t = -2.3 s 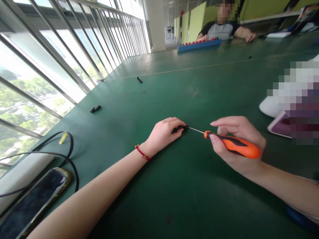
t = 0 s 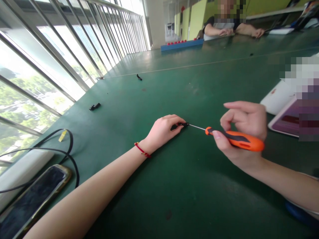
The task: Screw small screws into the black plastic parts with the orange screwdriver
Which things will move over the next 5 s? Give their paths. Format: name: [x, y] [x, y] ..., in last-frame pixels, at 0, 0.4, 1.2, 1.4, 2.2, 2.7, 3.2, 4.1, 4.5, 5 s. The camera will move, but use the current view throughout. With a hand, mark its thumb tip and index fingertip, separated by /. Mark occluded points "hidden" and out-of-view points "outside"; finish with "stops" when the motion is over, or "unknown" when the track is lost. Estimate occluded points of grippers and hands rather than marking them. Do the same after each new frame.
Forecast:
orange and black screwdriver: [233, 138] [230, 124] [233, 138] [229, 125] [231, 138] [231, 138] [231, 139] [227, 125] [229, 137] [229, 137]
right hand: [210, 131]/[218, 114] [212, 131]/[222, 113] [209, 132]/[210, 125] [211, 131]/[223, 111] [208, 132]/[209, 129] [207, 132]/[211, 124] [205, 132]/[212, 115] [209, 131]/[217, 113] [208, 132]/[209, 125] [207, 131]/[209, 122]

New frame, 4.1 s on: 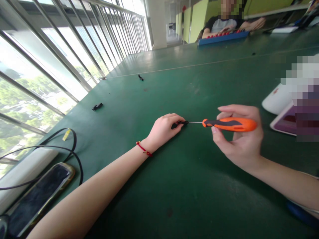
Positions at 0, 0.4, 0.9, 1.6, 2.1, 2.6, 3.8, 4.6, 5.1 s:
orange and black screwdriver: [228, 124] [230, 136] [230, 136] [229, 136] [231, 136] [231, 135] [232, 128] [230, 135] [230, 136]
right hand: [210, 130]/[218, 111] [209, 130]/[210, 124] [208, 130]/[210, 121] [209, 131]/[208, 122] [207, 130]/[210, 124] [208, 129]/[223, 108] [209, 130]/[224, 106] [210, 130]/[213, 122] [210, 130]/[212, 125]

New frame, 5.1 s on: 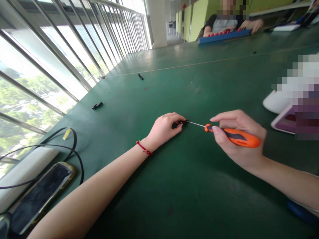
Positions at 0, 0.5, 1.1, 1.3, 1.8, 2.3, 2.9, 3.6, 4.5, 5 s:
orange and black screwdriver: [231, 135] [235, 137] [226, 141] [227, 141] [226, 138] [225, 130] [226, 141] [225, 142] [225, 142] [222, 133]
right hand: [211, 129]/[212, 124] [215, 128]/[217, 136] [208, 135]/[211, 141] [209, 135]/[211, 140] [207, 135]/[210, 128] [209, 134]/[216, 119] [205, 137]/[206, 129] [205, 139]/[209, 123] [204, 138]/[205, 134] [207, 137]/[211, 121]

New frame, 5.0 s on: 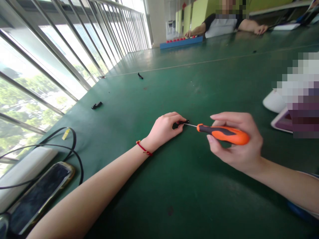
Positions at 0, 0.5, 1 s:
orange and black screwdriver: [222, 133] [225, 142] [225, 139]
right hand: [207, 136]/[211, 120] [205, 137]/[206, 123] [205, 137]/[206, 131]

